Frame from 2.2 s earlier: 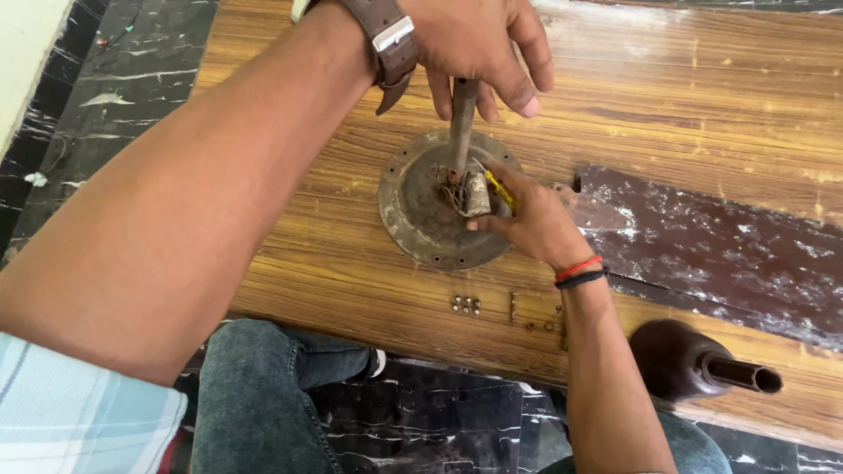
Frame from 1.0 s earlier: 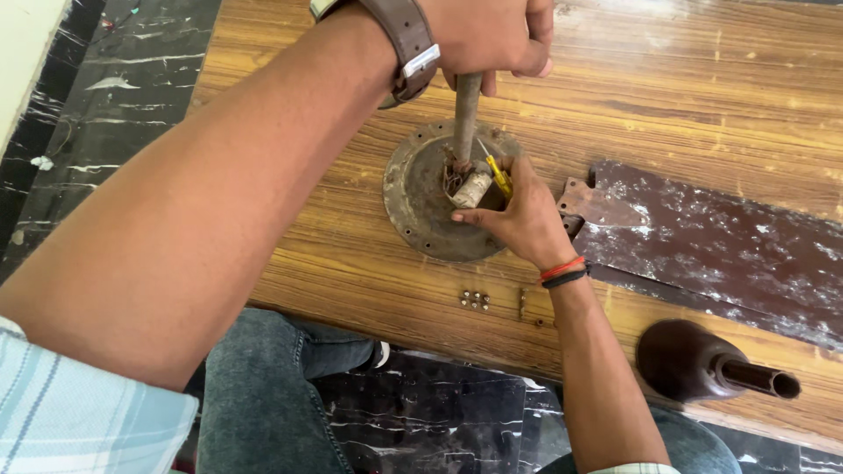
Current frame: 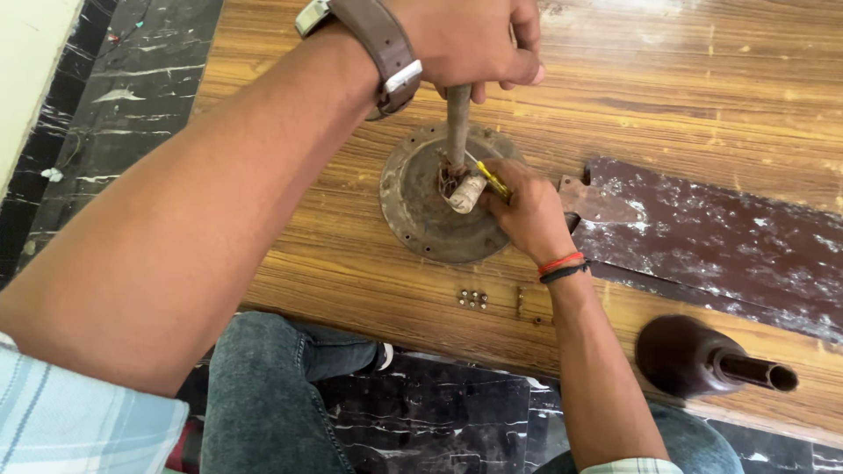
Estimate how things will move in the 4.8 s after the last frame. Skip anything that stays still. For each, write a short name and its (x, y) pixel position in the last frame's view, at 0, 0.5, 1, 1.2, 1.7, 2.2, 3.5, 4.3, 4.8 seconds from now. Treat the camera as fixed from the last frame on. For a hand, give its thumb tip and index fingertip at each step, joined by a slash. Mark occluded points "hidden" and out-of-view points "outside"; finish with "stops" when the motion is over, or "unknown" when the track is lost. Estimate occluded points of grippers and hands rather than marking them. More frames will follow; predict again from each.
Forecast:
yellow screwdriver: (491, 178) (492, 171) (498, 175) (492, 182) (491, 189) (493, 181) (502, 195) (508, 184) (624, 177)
left hand: (536, 71)/(525, 59) (542, 0)/(521, 13) (456, 199)/(461, 169) (435, 199)/(440, 180) (442, 207)/(429, 182) (452, 203)/(433, 181) (531, 46)/(490, 50) (535, 52)/(504, 54) (479, 19)/(431, 51)
right hand: (483, 199)/(485, 165) (472, 198)/(493, 176) (480, 195)/(493, 175) (487, 203)/(489, 180) (468, 200)/(482, 174) (473, 193)/(488, 180) (466, 220)/(506, 159) (470, 205)/(503, 155) (592, 181)/(605, 159)

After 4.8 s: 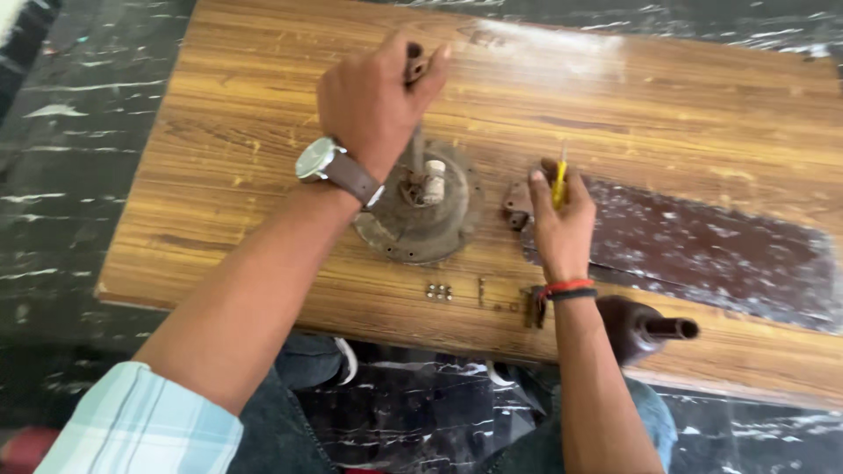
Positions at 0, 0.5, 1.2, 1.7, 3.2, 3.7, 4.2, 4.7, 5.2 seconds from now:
ceiling fan motor with downrod: (416, 200) (407, 224) (423, 230) (439, 203) (401, 183) stops
yellow screwdriver: (560, 179) (666, 321) (548, 299) (543, 278) (741, 305) (747, 300) (662, 290) (591, 282) (533, 275)
brown fan canopy cup: (632, 329) (632, 329) (632, 329) (632, 329) (632, 329) (658, 303) (515, 292) (491, 291) (478, 293)
left hand: (451, 53)/(412, 75) (457, 82)/(427, 93) (446, 75)/(415, 71) (420, 194)/(407, 168) (437, 275)/(431, 235) (440, 275)/(427, 238) (443, 349)/(411, 224) (464, 342)/(397, 248) (459, 339)/(407, 253)
right hand: (537, 182)/(545, 167) (642, 311)/(649, 305) (534, 296)/(537, 295) (530, 280)/(536, 287) (676, 299)/(708, 311) (714, 291)/(746, 285) (581, 272)/(557, 253) (537, 274)/(517, 260) (543, 259)/(517, 258)

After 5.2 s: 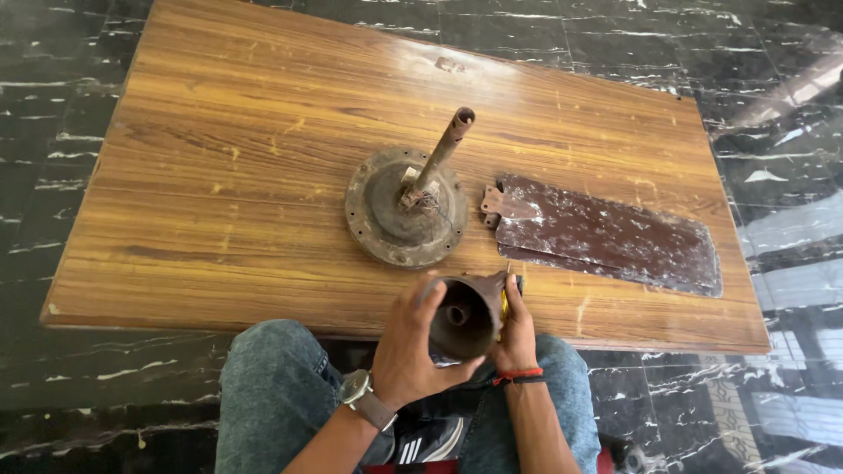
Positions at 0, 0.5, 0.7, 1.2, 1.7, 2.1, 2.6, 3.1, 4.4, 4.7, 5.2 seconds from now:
yellow screwdriver: (504, 296) (512, 281) (516, 283) (493, 294) (503, 284) (497, 285) (493, 285) (487, 292) stops
brown fan canopy cup: (462, 317) (453, 295) (452, 299) (422, 303) (450, 68) (454, 100) (459, 108) (357, 75) (418, 99) (430, 102) (450, 141)
left hand: (475, 359)/(435, 284) (450, 350)/(408, 266) (453, 350)/(407, 271) (449, 338)/(410, 270) (504, 140)/(435, 27) (500, 154)/(440, 50) (500, 167)/(447, 63) (312, 52)/(361, 53) (441, 92)/(390, 78) (455, 102)/(404, 74) (474, 182)/(417, 77)
right hand: (512, 282)/(489, 282) (508, 277)/(493, 269) (499, 281)/(491, 281) (479, 297)/(469, 285) (497, 289)/(472, 285) (489, 289)/(464, 286) (485, 289)/(462, 286) (476, 290)/(459, 288) stops

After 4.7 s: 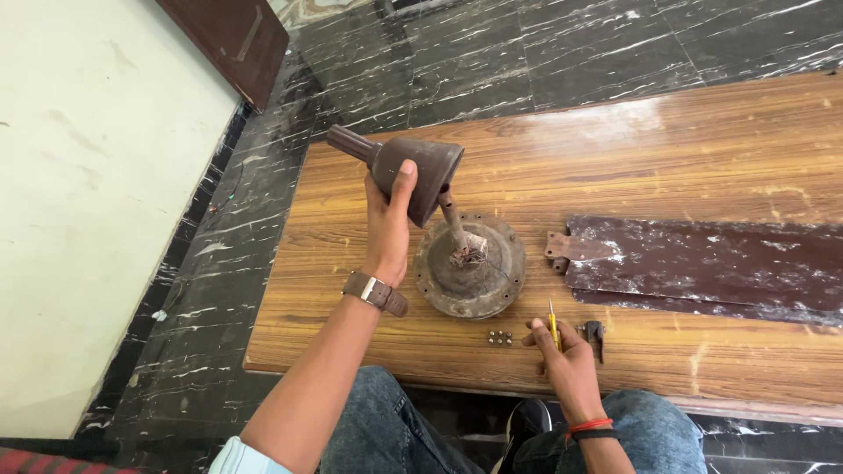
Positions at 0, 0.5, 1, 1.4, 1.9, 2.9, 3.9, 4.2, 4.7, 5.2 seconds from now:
yellow screwdriver: (553, 327) (548, 327) (537, 335) (521, 332) (535, 325) (586, 322) (514, 342) (505, 347) (516, 336) (459, 345)
brown fan canopy cup: (408, 172) (434, 197) (425, 239) stops
metal shackle clamp with rubber bush: (594, 338) (594, 338) (594, 338) (594, 338) (594, 338) (581, 326) (488, 354) (484, 354) (449, 346) (434, 332)
left hand: (408, 170)/(395, 156) (463, 225)/(394, 158) (422, 321)/(371, 282) (424, 339)/(397, 313) (376, 317)/(366, 291) (432, 162)/(412, 157) (471, 382)/(473, 360) (468, 375)/(475, 358) (437, 354)/(446, 350) (424, 351)/(425, 343)
right hand: (536, 325)/(528, 329) (530, 327)/(522, 328) (519, 334)/(514, 336) (516, 347)/(518, 321) (534, 337)/(546, 326) (579, 338)/(599, 321) (490, 358)/(492, 330) (480, 364)/(484, 336) (504, 352)/(505, 324) (471, 365)/(470, 338)

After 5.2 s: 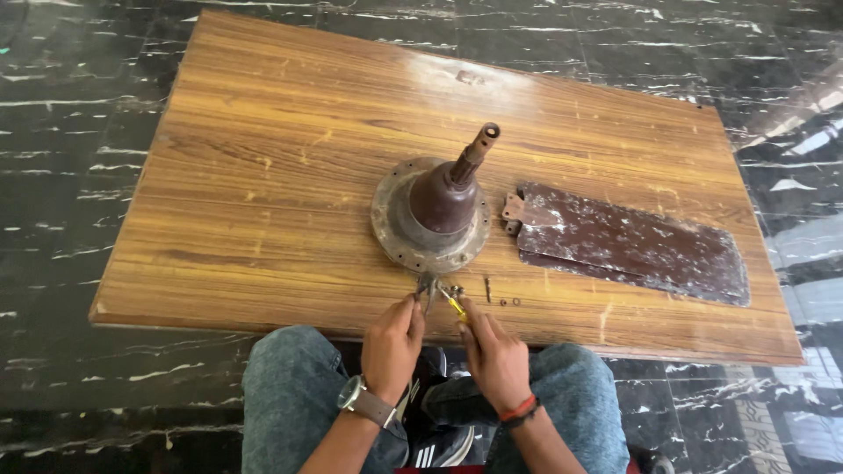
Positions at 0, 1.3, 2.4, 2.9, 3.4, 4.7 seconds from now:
yellow screwdriver: (454, 305) (447, 313) (496, 315) (443, 320) (442, 324) (429, 321)
metal shackle clamp with rubber bush: (425, 291) (429, 315) (416, 286) (412, 294) stops
left hand: (419, 309)/(417, 301) (410, 289)/(441, 302) (421, 296)/(423, 275) (412, 293)/(422, 282) (420, 301)/(418, 283) (419, 297)/(415, 281)
right hand: (466, 326)/(468, 300) (449, 325)/(450, 308) (470, 329)/(480, 289) (449, 335)/(447, 312) (441, 335)/(441, 315) (426, 337)/(430, 299)

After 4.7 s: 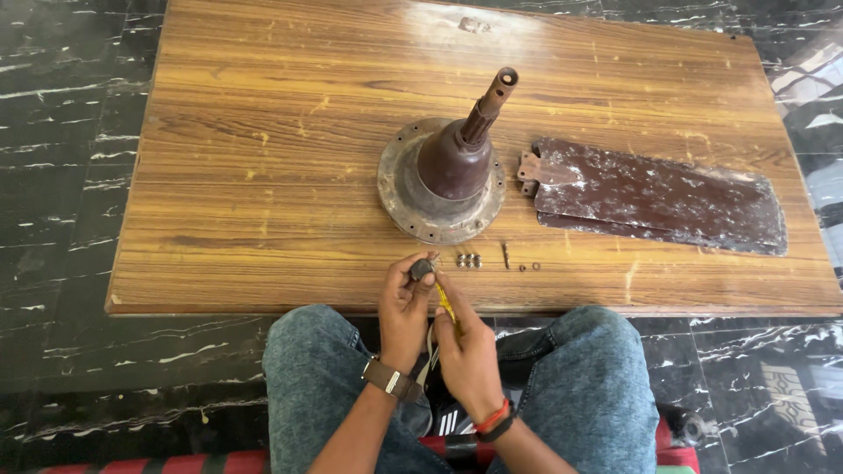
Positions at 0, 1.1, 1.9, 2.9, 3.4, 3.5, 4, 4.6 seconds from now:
yellow screwdriver: (444, 300) (461, 281) (477, 274) (462, 280) (483, 277) (480, 278) (472, 278) (495, 275)
metal shackle clamp with rubber bush: (423, 270) (420, 271) (444, 279) (431, 287) (437, 275) (438, 276) (441, 279) (396, 279)
left hand: (432, 275)/(427, 257) (429, 278)/(423, 258) (447, 285)/(447, 262) (419, 268)/(433, 260) (443, 283)/(437, 260) (445, 284)/(437, 260) (449, 288)/(441, 263) (385, 272)/(395, 270)
right hand: (442, 317)/(444, 276) (473, 308)/(472, 299) (459, 291)/(456, 285) (463, 292)/(456, 281) (464, 284)/(459, 284) (458, 287)/(462, 278) (461, 282)/(473, 283) (480, 280)/(476, 282)

